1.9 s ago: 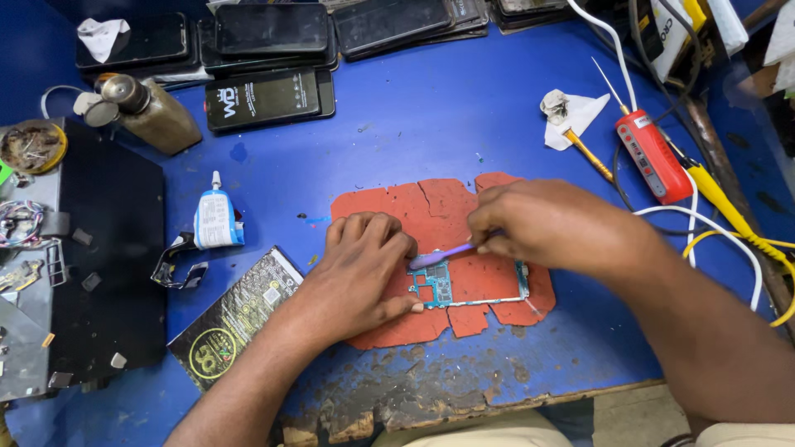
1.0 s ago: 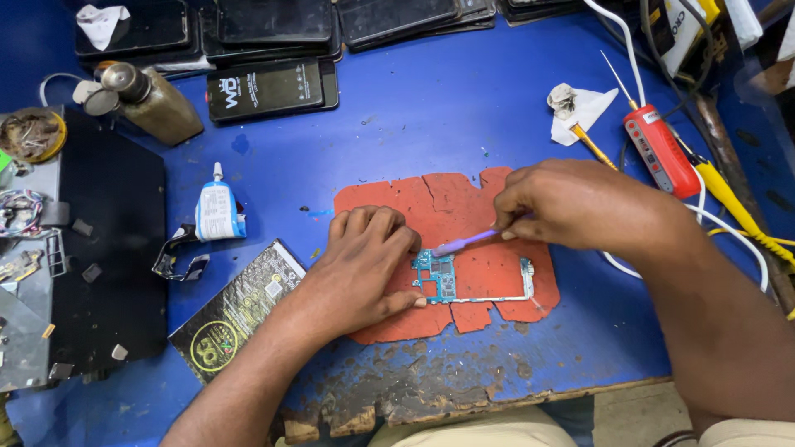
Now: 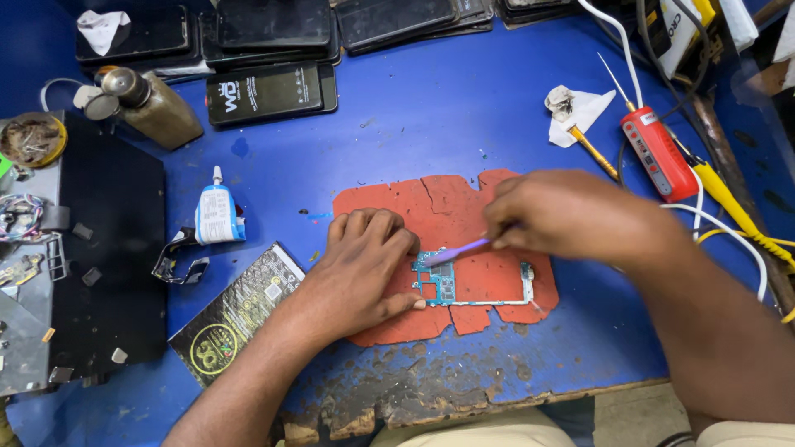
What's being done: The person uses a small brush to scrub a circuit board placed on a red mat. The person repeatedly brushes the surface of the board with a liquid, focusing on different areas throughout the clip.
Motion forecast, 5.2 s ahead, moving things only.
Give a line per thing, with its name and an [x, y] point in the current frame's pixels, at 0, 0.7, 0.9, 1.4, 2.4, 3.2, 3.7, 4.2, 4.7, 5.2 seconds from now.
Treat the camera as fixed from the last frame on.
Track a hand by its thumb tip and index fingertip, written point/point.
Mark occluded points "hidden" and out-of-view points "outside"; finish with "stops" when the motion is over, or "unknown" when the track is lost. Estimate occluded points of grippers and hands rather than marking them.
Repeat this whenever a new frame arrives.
purple toothbrush: [465, 248] [454, 249] [481, 214] [474, 221] [441, 273] [447, 259] [451, 244] [436, 283] [451, 237] [434, 265]
left hand: [421, 311]/[411, 250] [420, 308]/[417, 241] [415, 311]/[422, 246] [416, 315]/[419, 247] [414, 311]/[422, 248] [405, 307]/[422, 250] stops
right hand: [498, 253]/[490, 241] [495, 250]/[479, 239] [530, 211]/[511, 196] [499, 202]/[489, 193] [463, 240]/[465, 233] [466, 241]/[462, 227] [465, 226]/[460, 217] [459, 247]/[461, 238] [465, 227]/[464, 215] [463, 231]/[461, 220]

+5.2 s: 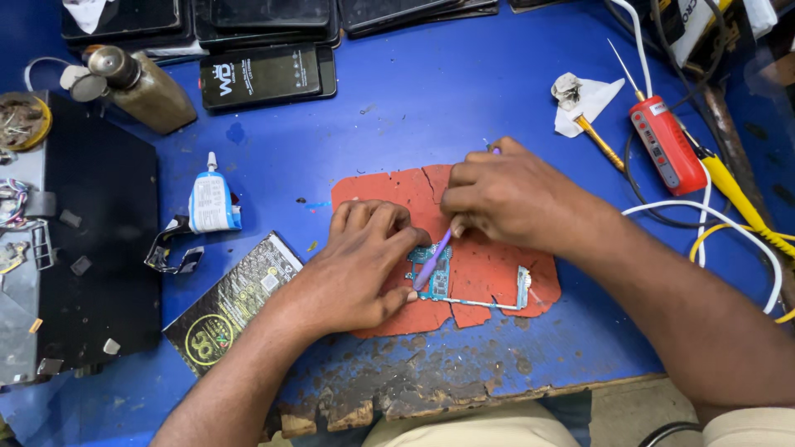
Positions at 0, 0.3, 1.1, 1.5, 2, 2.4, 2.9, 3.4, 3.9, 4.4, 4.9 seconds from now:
purple toothbrush: [437, 253] [443, 241] [448, 253] [453, 249] [466, 226] [462, 233] [446, 264] [448, 258] [462, 221] [443, 246] [450, 227]
right hand: [467, 218]/[466, 208] [468, 216]/[469, 205] [475, 227]/[470, 216] [470, 231]/[465, 217] [480, 212]/[477, 201] [482, 217]/[479, 205] [474, 234]/[471, 223] [468, 236]/[472, 224] [477, 209]/[477, 195] [473, 217]/[472, 205] [474, 214]/[472, 203]

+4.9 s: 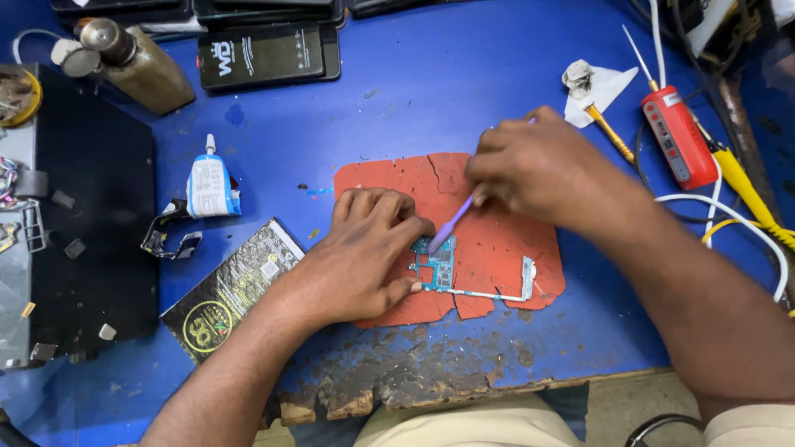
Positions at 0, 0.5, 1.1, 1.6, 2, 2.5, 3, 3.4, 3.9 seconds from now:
purple toothbrush: [456, 219] [446, 257] [462, 225] [447, 270] [454, 255] [466, 213] [476, 216] [474, 222] [451, 237]
right hand: [481, 205]/[479, 194] [471, 227]/[478, 217] [489, 206]/[488, 200] [469, 231]/[473, 220] [476, 225]/[479, 213] [482, 197]/[482, 183] [514, 205]/[505, 187] [500, 227]/[495, 212] [496, 235]/[489, 217]

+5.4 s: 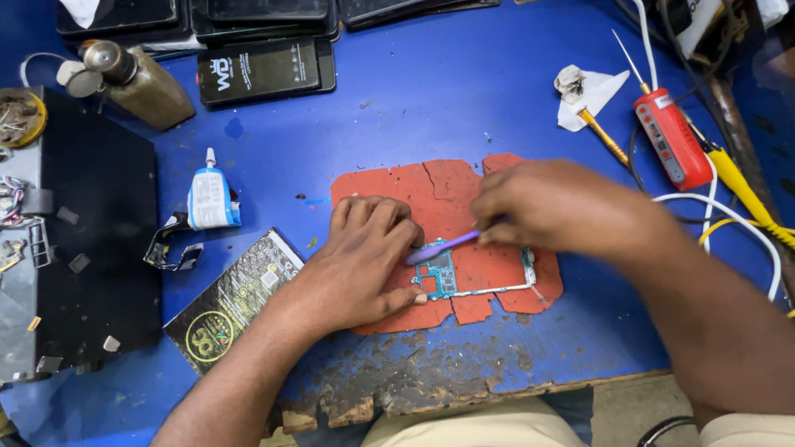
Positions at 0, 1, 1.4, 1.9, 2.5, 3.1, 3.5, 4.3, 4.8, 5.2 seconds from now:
purple toothbrush: [452, 243] [444, 252] [439, 259] [465, 220] [445, 250] [448, 249] [448, 248] [457, 248] [455, 244] [448, 259]
right hand: [490, 247]/[484, 229] [488, 252]/[487, 233] [480, 254]/[476, 237] [486, 207]/[484, 188] [467, 229]/[467, 209] [467, 233]/[467, 214] [467, 235]/[468, 213] [474, 234]/[480, 214] [469, 226]/[473, 211] [468, 235]/[469, 222]

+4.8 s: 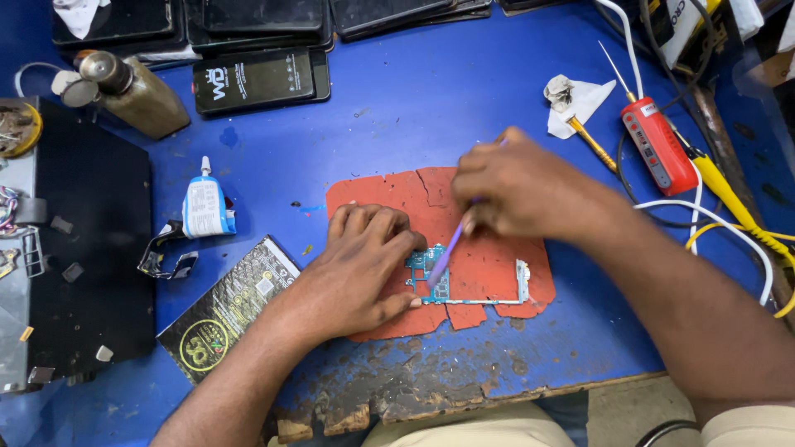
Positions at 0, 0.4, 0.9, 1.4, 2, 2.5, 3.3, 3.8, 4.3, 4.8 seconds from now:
purple toothbrush: [450, 248] [443, 264] [446, 256] [447, 247] [448, 228] [443, 236] [451, 232] [444, 264] [458, 238] [442, 275]
right hand: [464, 231]/[467, 215] [462, 239]/[464, 226] [459, 237]/[460, 221] [466, 224]/[461, 219] [464, 214]/[463, 203] [461, 219]/[460, 208] [469, 218]/[466, 206] [468, 232]/[464, 223] [468, 233]/[465, 218] [465, 241]/[461, 230]

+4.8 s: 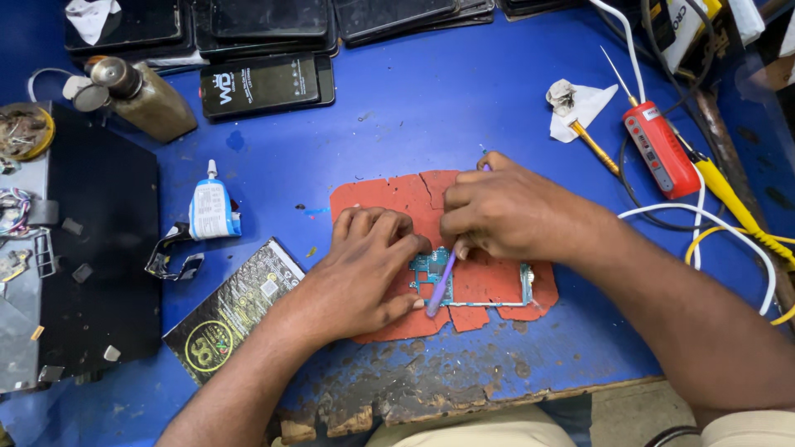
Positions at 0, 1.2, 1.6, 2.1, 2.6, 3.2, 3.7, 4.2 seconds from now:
purple toothbrush: [445, 277] [458, 239] [461, 230] [445, 265] [455, 236] [446, 257] [455, 235] [448, 254]
right hand: [468, 243]/[463, 232] [473, 224]/[470, 214] [473, 223]/[471, 211] [469, 233]/[469, 222] [473, 221]/[471, 213] [468, 231]/[466, 221] [472, 223]/[470, 212] [468, 233]/[467, 220]

